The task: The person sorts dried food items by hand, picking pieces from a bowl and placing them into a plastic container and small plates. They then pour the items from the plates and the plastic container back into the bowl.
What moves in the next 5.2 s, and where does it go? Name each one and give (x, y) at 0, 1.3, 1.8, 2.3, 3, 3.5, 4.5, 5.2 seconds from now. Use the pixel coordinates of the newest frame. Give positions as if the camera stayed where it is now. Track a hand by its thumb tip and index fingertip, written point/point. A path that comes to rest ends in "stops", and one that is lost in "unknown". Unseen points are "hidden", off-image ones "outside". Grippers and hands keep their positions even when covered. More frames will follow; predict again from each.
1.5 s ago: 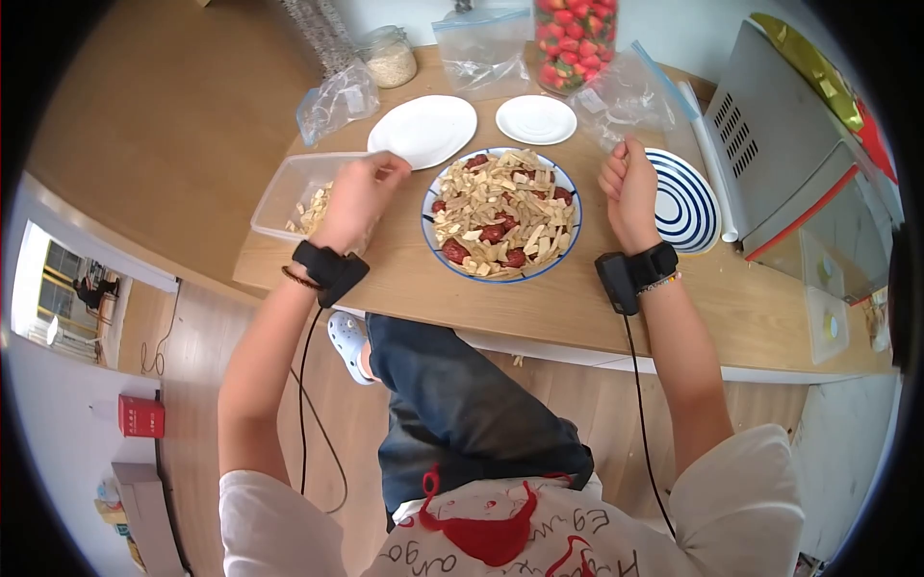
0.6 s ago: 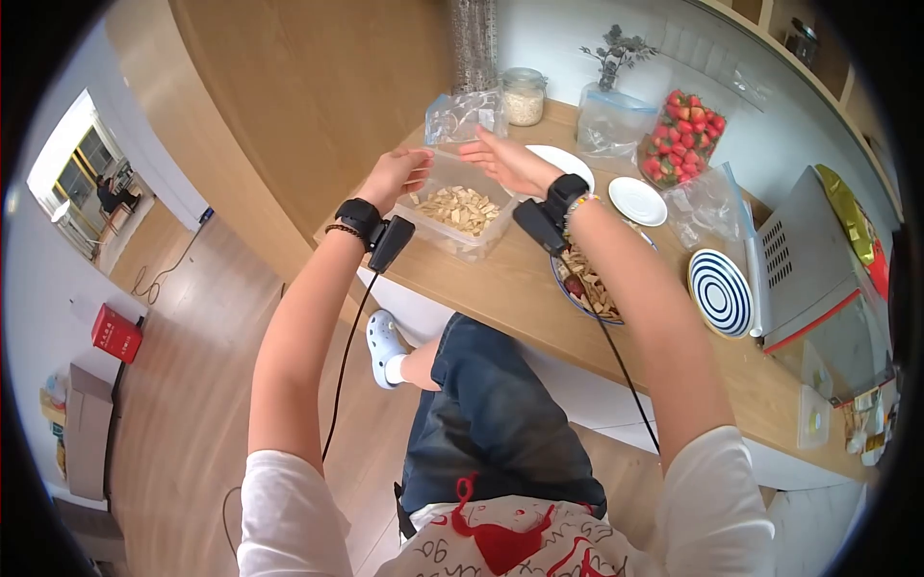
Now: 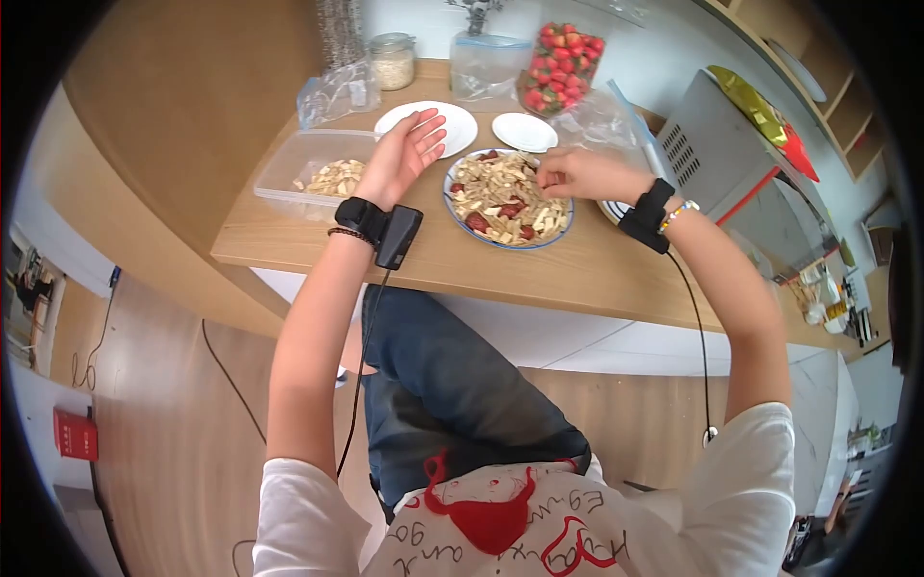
handful of pale dried root slices: hidden hidden (516, 222) (529, 181) (446, 164) (428, 175) stops
left hand: (416, 113)/(436, 111) (422, 147)/(428, 133) (422, 146)/(430, 135) (420, 144)/(430, 133) (428, 145)/(461, 143) (425, 154)/(447, 145) stops
right hand: (548, 195)/(542, 181) (515, 241)/(502, 230) (522, 220)/(527, 217) (541, 176)/(539, 175) (456, 144)/(451, 145) (506, 230)/(494, 210) (493, 163)/(491, 158) (505, 226)/(492, 206)

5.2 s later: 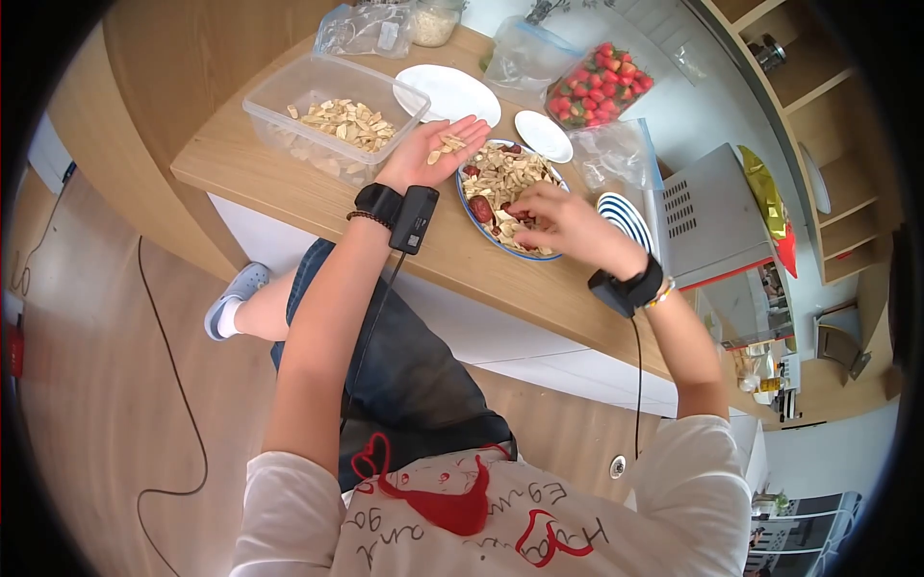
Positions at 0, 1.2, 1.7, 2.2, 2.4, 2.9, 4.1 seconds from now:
right hand: (523, 233)/(514, 207) (491, 123)/(481, 115) (543, 167)/(541, 149) (535, 179)/(529, 172) (547, 170)/(542, 165) (543, 139)/(535, 139) (539, 176)/(525, 143)

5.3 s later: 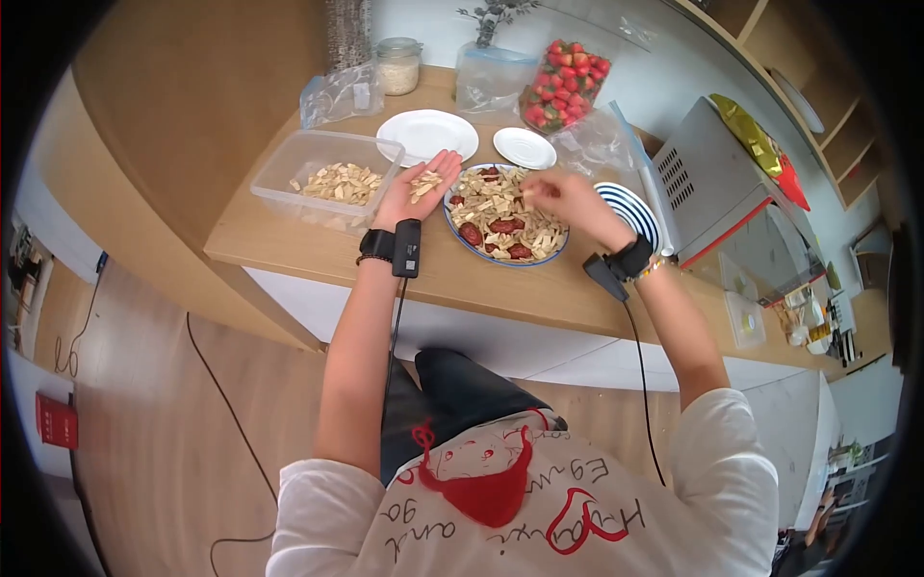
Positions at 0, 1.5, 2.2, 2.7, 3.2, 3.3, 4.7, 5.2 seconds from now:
handful of pale dried root slices: (423, 185) hidden (423, 187) (428, 181) (490, 179) (491, 178) hidden hidden
right hand: (530, 200)/(525, 188) (547, 253)/(552, 221) (542, 233)/(537, 226) (538, 176)/(533, 174) (512, 158)/(502, 152) (516, 158)/(505, 152) (577, 171)/(562, 170) (573, 182)/(562, 174)

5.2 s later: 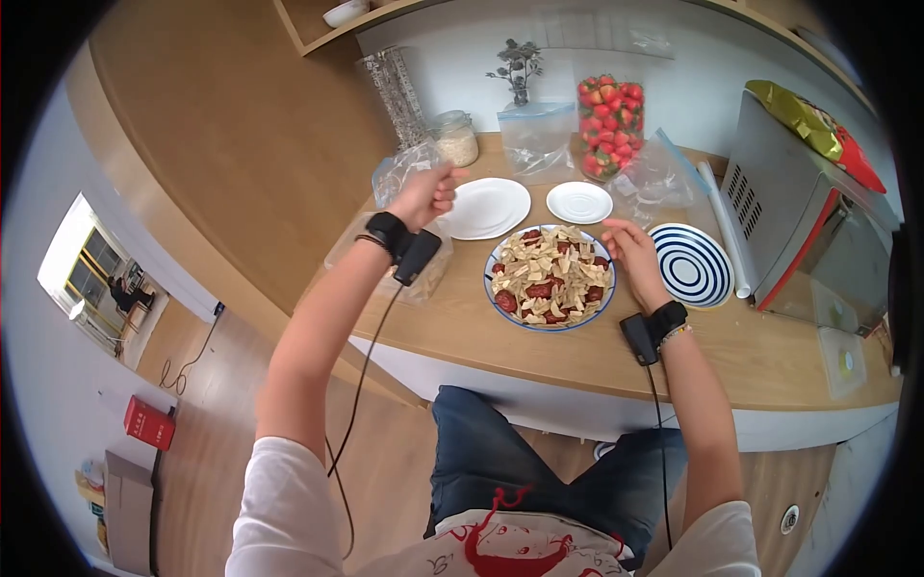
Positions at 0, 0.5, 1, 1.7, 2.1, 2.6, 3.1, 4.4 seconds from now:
small bunch of pale dried root slices: hidden hidden hidden hidden (579, 233) (573, 235) (528, 240) hidden
left hand: (451, 171)/(466, 174) (558, 237)/(567, 222) (556, 238)/(565, 226) (395, 225)/(399, 218) (432, 204)/(439, 201) (562, 216)/(588, 220) (518, 219)/(541, 220) (506, 207)/(519, 207)
right hand: (615, 231)/(603, 224) (596, 250)/(580, 226) (580, 243)/(570, 222) (577, 246)/(568, 239) (588, 221)/(578, 213) (585, 225)/(572, 211) (597, 220)/(582, 206) (590, 251)/(587, 248)

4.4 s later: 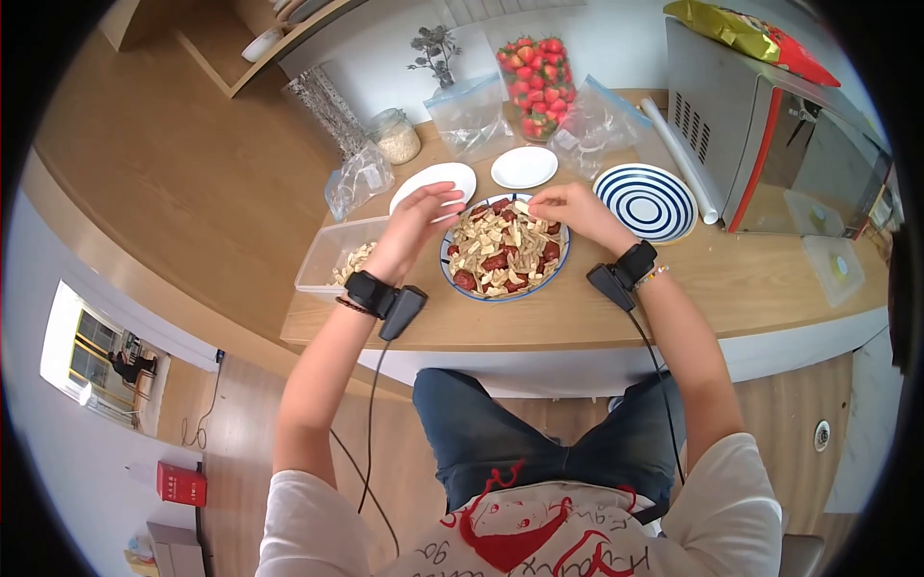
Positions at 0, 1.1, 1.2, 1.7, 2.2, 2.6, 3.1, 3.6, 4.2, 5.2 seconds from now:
small bunch of pale dried root slices: (523, 208) (493, 211) (492, 210) (489, 199) (495, 207) (488, 214) (482, 210) (359, 201) hidden hidden
left hand: (438, 192)/(453, 187) (491, 201)/(508, 195) (492, 201)/(508, 193) (491, 202)/(499, 191) (486, 201)/(500, 197) (486, 196)/(504, 200) (477, 196)/(490, 192) (350, 203)/(355, 193) (381, 209)/(387, 196) (490, 244)/(488, 230)
right hand: (534, 212)/(532, 210) (514, 187)/(508, 184) (516, 187)/(510, 184) (516, 189)/(510, 186) (513, 196)/(508, 192) (514, 195)/(510, 189) (511, 202)/(501, 195) (507, 225)/(502, 214) (503, 254)/(491, 241) (512, 230)/(496, 226)

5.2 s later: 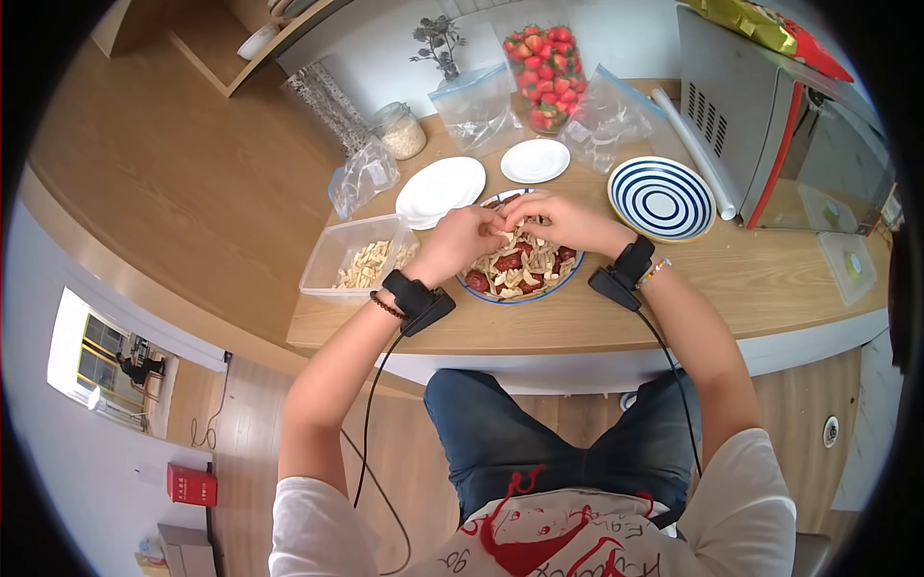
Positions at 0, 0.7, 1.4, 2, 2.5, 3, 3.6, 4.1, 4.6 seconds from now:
small bunch of pale dried root slices: hidden (501, 211) (497, 215) (369, 231) hidden hidden hidden hidden hidden
left hand: (503, 243)/(501, 228) (489, 209)/(497, 208) (486, 191)/(505, 193) (364, 212)/(380, 209) (429, 220)/(430, 207) (475, 220)/(481, 209) (475, 216)/(477, 206) (410, 203)/(412, 199) (402, 241)/(404, 223)
right hand: (526, 228)/(509, 224) (527, 210)/(511, 198) (521, 209)/(509, 186) (522, 217)/(515, 205) (523, 218)/(517, 206) (524, 210)/(517, 202) (526, 207)/(520, 201) stops

